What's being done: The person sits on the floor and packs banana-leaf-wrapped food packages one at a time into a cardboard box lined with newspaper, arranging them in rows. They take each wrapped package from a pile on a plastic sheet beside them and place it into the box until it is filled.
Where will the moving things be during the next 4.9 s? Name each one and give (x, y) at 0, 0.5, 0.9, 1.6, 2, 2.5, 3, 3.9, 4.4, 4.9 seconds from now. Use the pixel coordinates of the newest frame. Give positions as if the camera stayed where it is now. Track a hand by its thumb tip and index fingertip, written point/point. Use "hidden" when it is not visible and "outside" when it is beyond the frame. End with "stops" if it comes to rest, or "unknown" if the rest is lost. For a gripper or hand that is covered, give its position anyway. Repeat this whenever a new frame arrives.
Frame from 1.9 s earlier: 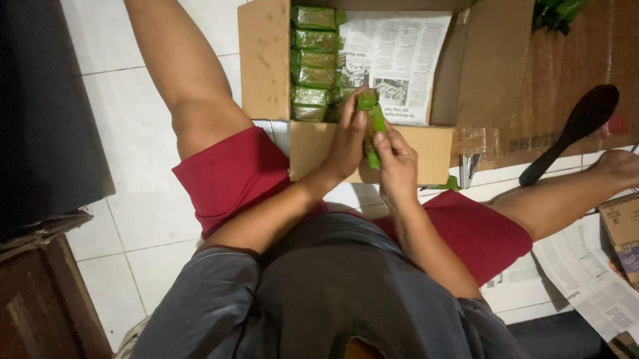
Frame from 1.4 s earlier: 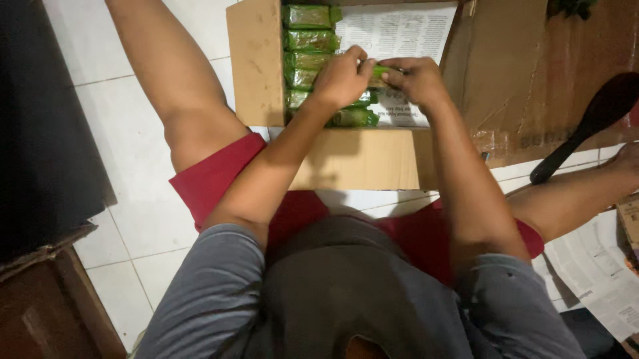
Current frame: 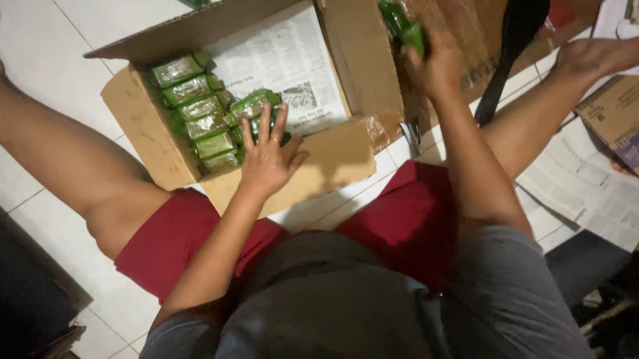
pair of banana-leaf packages: (404, 28) (446, 33) (330, 118) (259, 74) (255, 87) (250, 89) stops
dark green banana-leaf package: (197, 3) (197, 3) (197, 3) (197, 3) (197, 3) (197, 3) (197, 3) (197, 3) (202, 14) outside
green banana-leaf package: hidden hidden hidden hidden hidden hidden outside (408, 73) (433, 75) (425, 44)
left hand: (305, 157)/(298, 142) (311, 146)/(305, 123) (313, 113)/(315, 84) (253, 68)/(244, 55) (262, 99)/(242, 69) (274, 133)/(244, 102) (272, 142)/(241, 111) (180, 3)/outside (195, 23)/(207, 6) outside
right hand: (400, 49)/(414, 16) (429, 43)/outside (347, 125)/(354, 87) (275, 74)/(268, 50) (247, 87)/(236, 73) outside outside (411, 92)/(420, 58) (439, 75)/(447, 58) (423, 75)/(423, 31)

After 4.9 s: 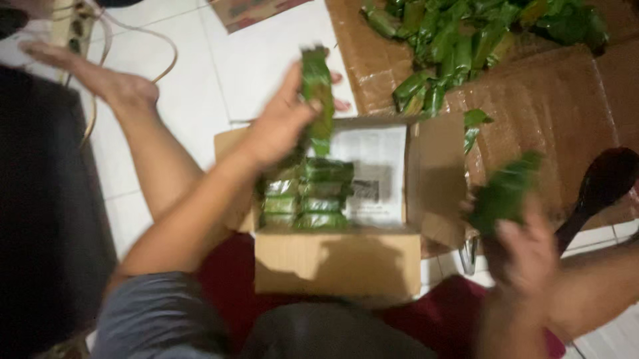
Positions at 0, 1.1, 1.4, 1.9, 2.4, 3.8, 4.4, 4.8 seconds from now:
dark green banana-leaf package: (318, 100) (328, 154) (316, 153) stops
green banana-leaf package: (504, 194) (335, 155) (322, 154) hidden hidden hidden hidden hidden
pair of banana-leaf packages: hidden hidden hidden (466, 192) (469, 183) (360, 213) (341, 138) (316, 139)
left hand: (316, 105)/(317, 59) (327, 150)/(324, 138) (331, 186)/(317, 148) (346, 201)/(335, 166) (375, 251)/(380, 230) (333, 191)/(342, 175) (327, 130)/(321, 125) (261, 166)/(264, 151)
right hand: (496, 220)/(505, 183) (330, 145)/(321, 134) (314, 147)/(312, 134) (472, 221)/(480, 193) (450, 187)/(476, 171) (375, 220)/(380, 198) (345, 129)/(356, 118) (319, 129)/(323, 119)

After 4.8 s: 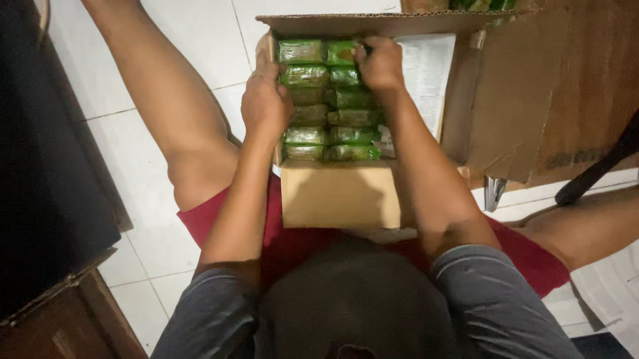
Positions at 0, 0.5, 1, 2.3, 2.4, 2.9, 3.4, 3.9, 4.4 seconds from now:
pair of banana-leaf packages: hidden hidden (564, 101) (395, 167) (387, 164) (401, 141) (377, 144) (396, 150) (396, 150)
pair of banana-leaf packages: hidden hidden hidden hidden hidden hidden hidden (472, 116) (473, 132)
left hand: (278, 84)/(281, 65) (270, 71)/(275, 47) (247, 69)/(252, 45) (376, 136)/(387, 118) (370, 135)/(385, 113) (392, 129)/(394, 121) (369, 166)/(366, 147) (356, 161)/(352, 146) (361, 159)/(361, 142)
right hand: (350, 38)/(355, 24) (571, 125)/(581, 115) (534, 88)/(582, 76) (406, 168)/(411, 144) (398, 161)/(400, 136) (403, 131)/(402, 117) (364, 138)/(365, 128) (494, 106)/(526, 84) (458, 138)/(491, 111)

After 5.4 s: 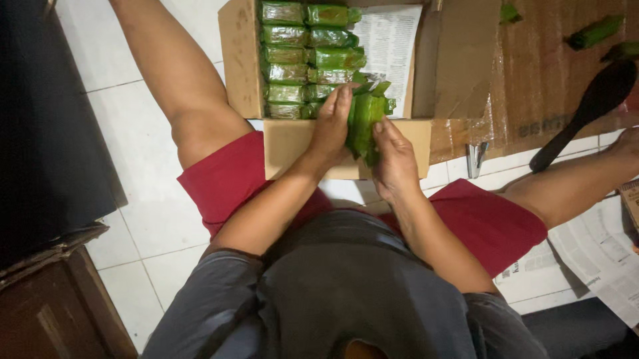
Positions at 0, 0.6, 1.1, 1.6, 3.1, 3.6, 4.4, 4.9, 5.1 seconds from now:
pair of banana-leaf packages: (365, 123) (385, 93) (364, 99) (372, 100) stops
pair of banana-leaf packages: hidden hidden hidden (473, 40) (407, 107) (370, 81) stops
left hand: (346, 89)/(363, 86) (378, 85)/(389, 81) (369, 136)/(355, 111) (357, 140)/(345, 116) (384, 94)/(390, 74) (370, 70)/(366, 53) (369, 139)/(363, 105) (361, 141)/(353, 111) (358, 143)/(352, 110)
right hand: (378, 128)/(373, 110) (390, 90)/(388, 77) (366, 83)/(367, 64) (482, 27)/outside (415, 120)/(450, 85) (376, 89)/(381, 60) (375, 74)/(374, 55) (471, 75)/(468, 54) (440, 18)/outside

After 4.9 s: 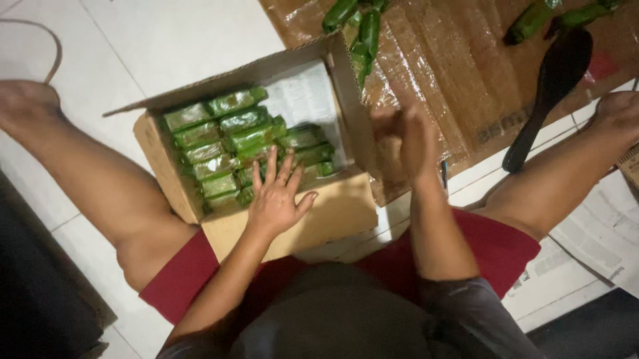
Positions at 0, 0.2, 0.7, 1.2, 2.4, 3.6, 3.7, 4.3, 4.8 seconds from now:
pair of banana-leaf packages: (367, 35) (367, 35) (393, 104) (403, 145) (306, 136) (294, 125) (288, 124) (299, 122) (299, 122)
pair of banana-leaf packages: hidden hidden hidden hidden hidden hidden hidden outside (434, 68)
left hand: (315, 194)/(300, 164) (312, 197)/(298, 164) (310, 196)/(296, 166) (313, 186)/(305, 167) (283, 124)/(282, 98) (209, 153)/(195, 122) (206, 157)/(194, 125) (191, 170)/(182, 140) (204, 157)/(192, 134)
right hand: (393, 108)/(386, 84) (355, 48)/(382, 8) (397, 109)/(401, 81) (389, 157)/(414, 128) (318, 142)/(316, 114) (294, 118)/(282, 105) (297, 125)/(285, 107) outside (448, 65)/(439, 51)

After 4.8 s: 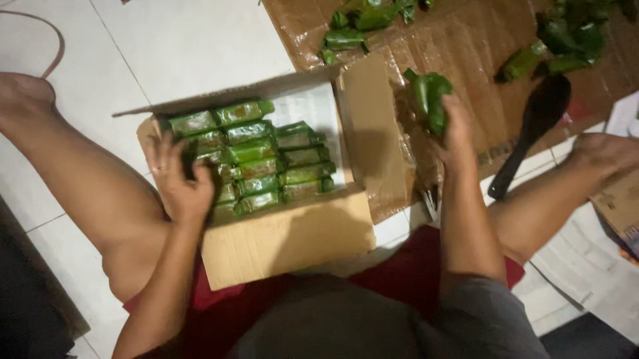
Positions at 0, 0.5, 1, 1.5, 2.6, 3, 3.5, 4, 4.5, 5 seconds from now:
pair of banana-leaf packages: (429, 98) (341, 168) (284, 177) (307, 110) (291, 120) stops
pair of banana-leaf packages: (344, 41) (344, 41) (344, 41) (344, 41) (344, 41) (327, 44) (397, 143) (404, 130) (414, 113) (410, 200)
left hand: (201, 165)/(191, 142) (327, 167)/(328, 141) (285, 178)/(280, 162) (298, 98)/(292, 96) (286, 153)/(275, 122) (282, 157)/(271, 126) (280, 150)/(268, 119) (293, 176)/(293, 144) (311, 201)/(312, 173) (378, 195)/(380, 161)
right hand: (442, 96)/(434, 82) (350, 184)/(355, 152) (302, 204)/(297, 178) (315, 110)/(309, 89) (383, 100)/(381, 81) (320, 63)/(321, 25) (401, 135)/(407, 113) (398, 116)/(425, 107) (397, 109)/(446, 88) (410, 202)/(440, 158)

